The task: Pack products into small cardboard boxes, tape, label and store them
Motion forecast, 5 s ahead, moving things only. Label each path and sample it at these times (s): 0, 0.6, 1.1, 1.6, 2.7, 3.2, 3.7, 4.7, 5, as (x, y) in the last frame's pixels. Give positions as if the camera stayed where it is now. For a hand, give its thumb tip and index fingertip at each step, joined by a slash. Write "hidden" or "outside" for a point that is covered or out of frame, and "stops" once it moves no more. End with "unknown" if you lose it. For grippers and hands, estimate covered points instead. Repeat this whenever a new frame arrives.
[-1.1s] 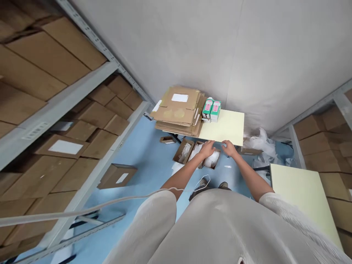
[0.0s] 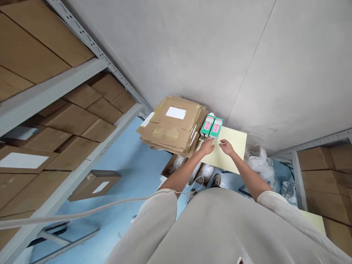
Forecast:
green and pink product box: (217, 127) (217, 128) (218, 131) (228, 142) (301, 240) (301, 243) (309, 243) stops
left hand: (213, 146)/(215, 139) (215, 137)/(215, 133) (218, 140)/(218, 132) (222, 152)/(226, 143) (295, 249)/(304, 244) (298, 251)/(304, 243) (301, 238)/(312, 235) (310, 240)/(325, 240) (311, 238)/(325, 241)
right hand: (220, 144)/(219, 142) (217, 134)/(218, 133) (220, 136)/(221, 134) (226, 150)/(230, 147) (296, 249)/(299, 247) (296, 251)/(298, 247) (315, 255)/(311, 254) (319, 249)/(328, 250) (315, 246)/(328, 250)

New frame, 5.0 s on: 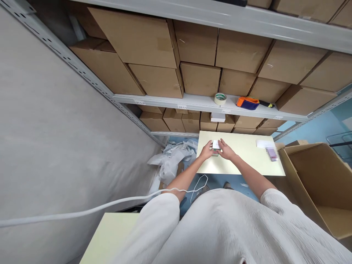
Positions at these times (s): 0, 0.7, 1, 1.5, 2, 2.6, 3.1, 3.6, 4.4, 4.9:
left hand: (213, 150)/(213, 140) (214, 149)/(215, 142) (214, 150)/(213, 138) (215, 150)/(213, 136) (215, 150)/(216, 141) (215, 150)/(218, 143) (215, 151)/(220, 146) (212, 149)/(214, 146) (214, 152)/(216, 141) (215, 153)/(217, 141)
right hand: (217, 150)/(217, 140) (218, 148)/(218, 144) (218, 149)/(216, 143) (217, 143)/(217, 140) (217, 144)/(218, 141) (223, 145)/(222, 139) (223, 145)/(219, 141) (223, 145)/(219, 143) (217, 148)/(218, 147) (216, 149)/(216, 144)

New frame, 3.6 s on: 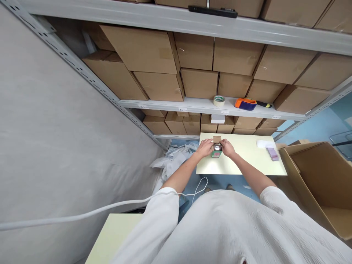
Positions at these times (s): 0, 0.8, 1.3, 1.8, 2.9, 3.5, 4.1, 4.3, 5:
white bottle with shiny cap: (217, 147) (216, 146) (215, 147) (215, 146) (225, 136) (222, 133) (219, 134) (220, 133) (220, 136)
left hand: (212, 149)/(215, 146) (214, 152)/(216, 141) (215, 153)/(217, 141) (215, 152)/(215, 140) (213, 147)/(212, 134) (223, 143)/(219, 135) stops
right hand: (223, 146)/(219, 143) (217, 148)/(218, 147) (216, 150)/(216, 144) (216, 149)/(217, 142) (230, 131)/(234, 126) (226, 126)/(231, 122) (219, 132)/(220, 133) stops

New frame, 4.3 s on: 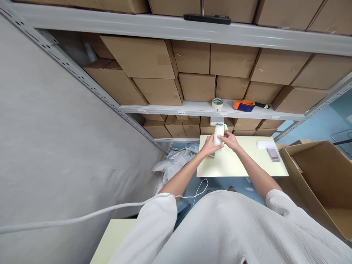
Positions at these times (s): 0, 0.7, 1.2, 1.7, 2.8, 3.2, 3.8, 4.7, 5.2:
white bottle with shiny cap: (219, 135) (220, 139) (217, 136) (215, 135) (213, 141) (213, 142) (214, 144) (213, 149) (213, 148)
left hand: (223, 146)/(218, 136) (223, 144)/(219, 136) (219, 136)/(218, 135) (213, 130)/(216, 135) (215, 148)/(215, 136) (214, 147)/(214, 139) (207, 148)/(209, 144) (206, 150)/(208, 145) (208, 147)/(207, 145)
right hand: (217, 136)/(220, 135) (220, 136)/(221, 135) (221, 136)/(222, 133) (220, 135)/(219, 134) (216, 143)/(211, 130) (216, 145)/(211, 135) (214, 148)/(213, 138) (213, 151)/(211, 143) (218, 147)/(218, 145)

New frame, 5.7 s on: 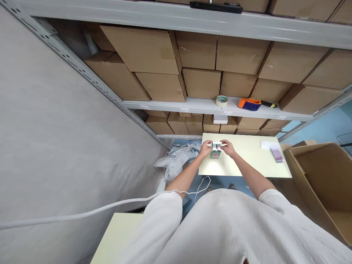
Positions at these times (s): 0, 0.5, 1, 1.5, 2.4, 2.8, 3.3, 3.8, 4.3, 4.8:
green and pink product box: (216, 150) (216, 151) (217, 150) (211, 139) (206, 132) stops
orange and blue tape dispenser: (250, 104) (250, 104) (250, 104) (250, 104) (250, 104) (250, 104) (248, 102) (256, 123) (269, 156) (276, 163)
left hand: (212, 147)/(212, 142) (212, 152)/(213, 146) (213, 152)/(214, 147) (208, 147)/(209, 139) (209, 138)/(211, 130) (226, 136)/(229, 130) (240, 138)/(241, 132) (245, 145)/(248, 140) (253, 159)/(257, 156) (260, 161)/(263, 158)
right hand: (221, 146)/(220, 142) (219, 151)/(218, 146) (219, 154)/(218, 148) (213, 140)/(211, 136) (222, 128)/(220, 124) (252, 111)/(252, 104) (252, 106)/(250, 104) (257, 131)/(255, 127) (269, 162)/(269, 160) (275, 168)/(274, 166)

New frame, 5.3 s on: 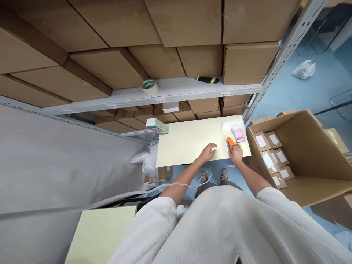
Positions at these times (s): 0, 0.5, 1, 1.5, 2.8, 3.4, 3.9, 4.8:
left hand: (214, 150)/(218, 146) (206, 149)/(211, 146) (179, 157)/(182, 151) (167, 190)/(166, 183) outside outside outside outside
right hand: (230, 151)/(231, 150) (224, 145)/(226, 143) (190, 148)/(190, 147) (171, 174)/(170, 174) outside outside outside outside

